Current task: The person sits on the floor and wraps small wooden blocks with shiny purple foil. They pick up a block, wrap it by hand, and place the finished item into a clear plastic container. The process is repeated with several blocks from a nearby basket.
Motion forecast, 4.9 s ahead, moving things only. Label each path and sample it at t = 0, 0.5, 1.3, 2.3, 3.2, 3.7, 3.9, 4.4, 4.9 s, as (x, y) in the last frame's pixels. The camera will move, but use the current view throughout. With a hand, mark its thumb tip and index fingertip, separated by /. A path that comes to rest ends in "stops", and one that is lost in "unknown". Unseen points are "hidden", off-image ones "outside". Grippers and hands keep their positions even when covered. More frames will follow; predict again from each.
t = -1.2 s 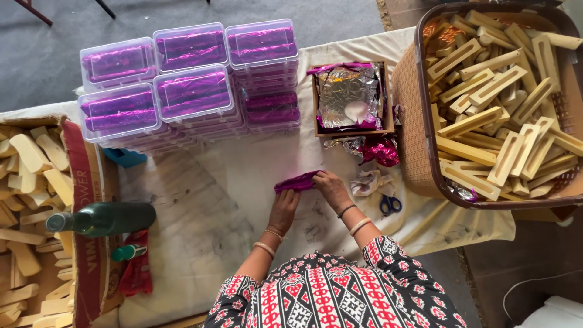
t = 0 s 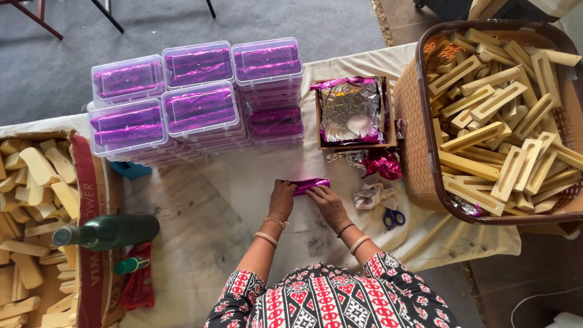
purple foil-wrapped block: (306, 187) (303, 185) (303, 184) (302, 180) (309, 179) (306, 178) (306, 178) (308, 177) (299, 176)
left hand: (290, 191)/(297, 186) (294, 195)/(298, 190) (290, 191)/(297, 186) (285, 186)/(293, 177) (296, 186)/(295, 173) (295, 186)/(294, 173) (295, 186)/(294, 174) (298, 189)/(294, 168) (263, 223)/(261, 211)
right hand: (318, 200)/(309, 189) (307, 183)/(313, 176) (312, 191)/(312, 186) (312, 175)/(308, 173) (340, 210)/(342, 198) (339, 210)/(340, 197) (339, 210)/(340, 197) (340, 209)/(341, 197) (341, 203)/(342, 192)

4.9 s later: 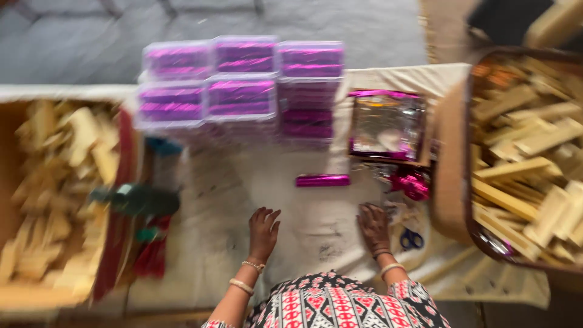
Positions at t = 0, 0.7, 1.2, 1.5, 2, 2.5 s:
clear plastic container with hinged lid: hidden outside outside outside (183, 315) (301, 237)
small white cloth rag: (394, 212) (394, 212) (394, 212) (394, 212) (377, 215) (286, 218)
left hand: (278, 223)/(278, 211) outside outside outside (153, 327)/(158, 303) (280, 231)/(285, 223)
right hand: (359, 216)/(361, 205) (356, 210)/(359, 200) (362, 211)/(364, 198) (376, 216)/(379, 206) (373, 215)/(371, 205) (288, 221)/(285, 214)

